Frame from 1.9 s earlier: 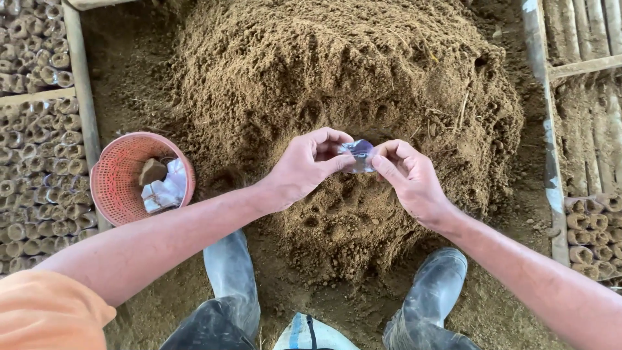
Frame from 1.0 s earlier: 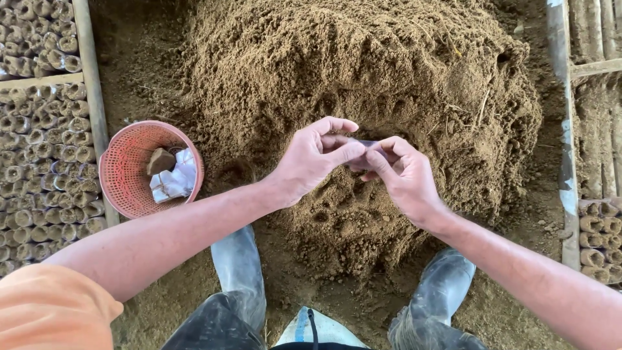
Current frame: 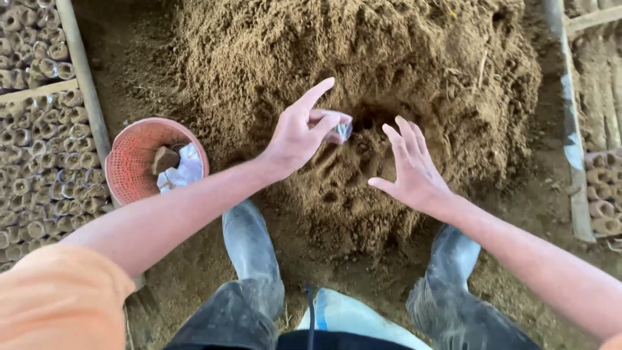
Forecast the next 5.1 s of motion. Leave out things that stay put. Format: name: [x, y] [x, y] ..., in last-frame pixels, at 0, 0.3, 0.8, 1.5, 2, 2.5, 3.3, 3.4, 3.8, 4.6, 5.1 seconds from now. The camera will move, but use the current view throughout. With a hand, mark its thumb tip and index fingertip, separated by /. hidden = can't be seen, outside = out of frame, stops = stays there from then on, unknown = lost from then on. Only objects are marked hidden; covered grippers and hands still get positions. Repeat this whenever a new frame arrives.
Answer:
small clear plastic seedling bag: [334, 126] [336, 123] [340, 129] [358, 140] [352, 144] [340, 152] [347, 148] stops
left hand: [336, 118]/[331, 81] [327, 112]/[313, 73] [324, 113]/[320, 82] [353, 159]/[356, 157] [356, 166]/[352, 158] [341, 177]/[337, 165] [331, 166]/[339, 167] [348, 174]/[346, 167] [347, 172]/[343, 162] [353, 172]/[345, 168] [347, 169]/[341, 162]
right hand: [372, 183]/[387, 126] [342, 185]/[362, 121] [357, 150]/[342, 131] [377, 144]/[363, 128] [370, 143]/[358, 108] [368, 161]/[354, 134] [370, 152]/[341, 122] [370, 147]/[355, 113] [379, 160]/[367, 132] [370, 167]/[359, 124] [368, 149]/[362, 126]

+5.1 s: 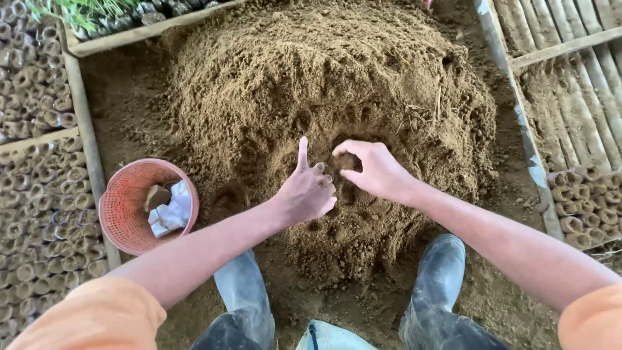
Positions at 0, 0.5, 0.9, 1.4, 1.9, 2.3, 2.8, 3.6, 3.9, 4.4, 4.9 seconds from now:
right hand: [345, 178]/[338, 157] [346, 186]/[330, 160] [347, 177]/[339, 165] [345, 192]/[332, 156] [340, 179]/[333, 156] [333, 172]/[313, 154] [348, 205]/[334, 165] [340, 180]/[316, 159] [336, 178]/[321, 152] [343, 179]/[335, 168] [339, 178]/[326, 157]

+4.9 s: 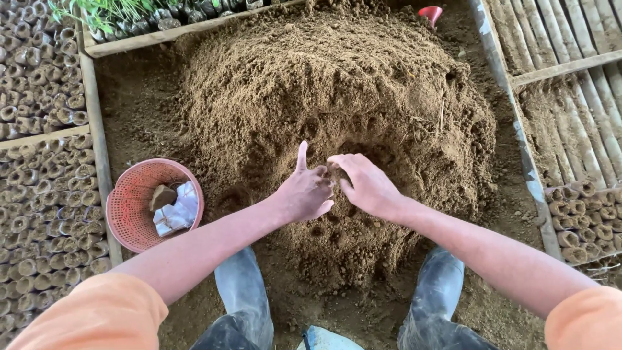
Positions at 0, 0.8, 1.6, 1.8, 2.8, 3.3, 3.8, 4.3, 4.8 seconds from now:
right hand: [344, 183]/[332, 163] [339, 191]/[331, 180] [345, 191]/[341, 183] [341, 192]/[339, 183] [345, 202]/[345, 182] [347, 206]/[343, 188] [341, 187]/[336, 169] [346, 181]/[331, 162] [350, 189]/[345, 182]

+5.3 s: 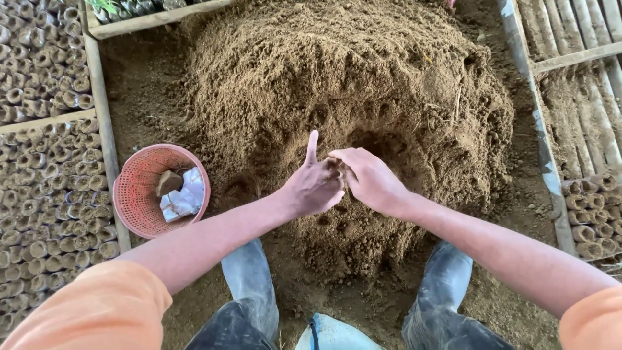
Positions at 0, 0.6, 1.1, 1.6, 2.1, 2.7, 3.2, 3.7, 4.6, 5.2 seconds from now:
right hand: [349, 173]/[334, 156] [364, 198]/[357, 169] [342, 178]/[335, 165] [353, 176]/[334, 157] [347, 187]/[338, 166] [361, 180]/[355, 170] [347, 167]/[340, 161] [346, 194]/[345, 182] [353, 198]/[351, 184] [349, 180]/[335, 164]

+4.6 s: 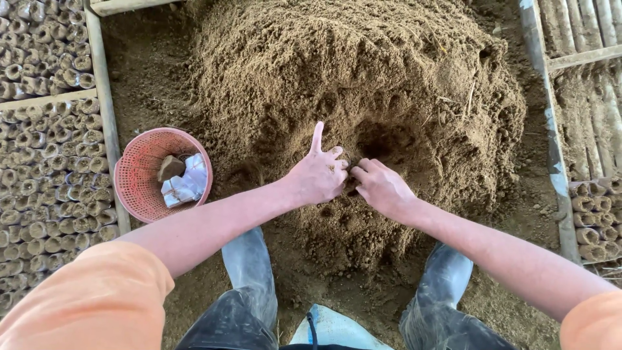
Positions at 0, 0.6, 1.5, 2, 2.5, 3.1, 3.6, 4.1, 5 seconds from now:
right hand: [358, 190]/[357, 175] [356, 172]/[342, 154] [352, 170]/[342, 155] [363, 169]/[350, 158] [361, 180]/[357, 153] [354, 166]/[343, 156] [360, 183]/[359, 165] [354, 165]/[344, 153] [361, 164]/[357, 156]

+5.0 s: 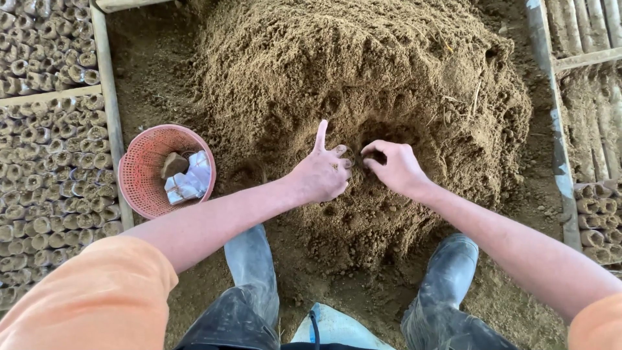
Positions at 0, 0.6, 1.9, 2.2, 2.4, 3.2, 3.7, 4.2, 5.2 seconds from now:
small clear plastic seedling bag: [347, 160] [343, 160] [345, 158] [357, 161] [352, 150] [360, 129] [323, 159] [337, 149] [381, 156]
left hand: [345, 186]/[340, 180] [340, 176]/[340, 167] [349, 181]/[338, 176] [361, 166]/[345, 172] [346, 126]/[339, 141] [350, 101]/[372, 112] [313, 135]/[332, 139] [329, 127]/[349, 135] [379, 124]/[394, 150]
right hand: [365, 164]/[361, 155] [362, 175]/[342, 154] [357, 165]/[353, 161] [358, 161]/[358, 161] [365, 152]/[360, 148] [374, 142]/[367, 136] [353, 180]/[350, 154] [363, 162]/[365, 152] [393, 160]/[386, 153]

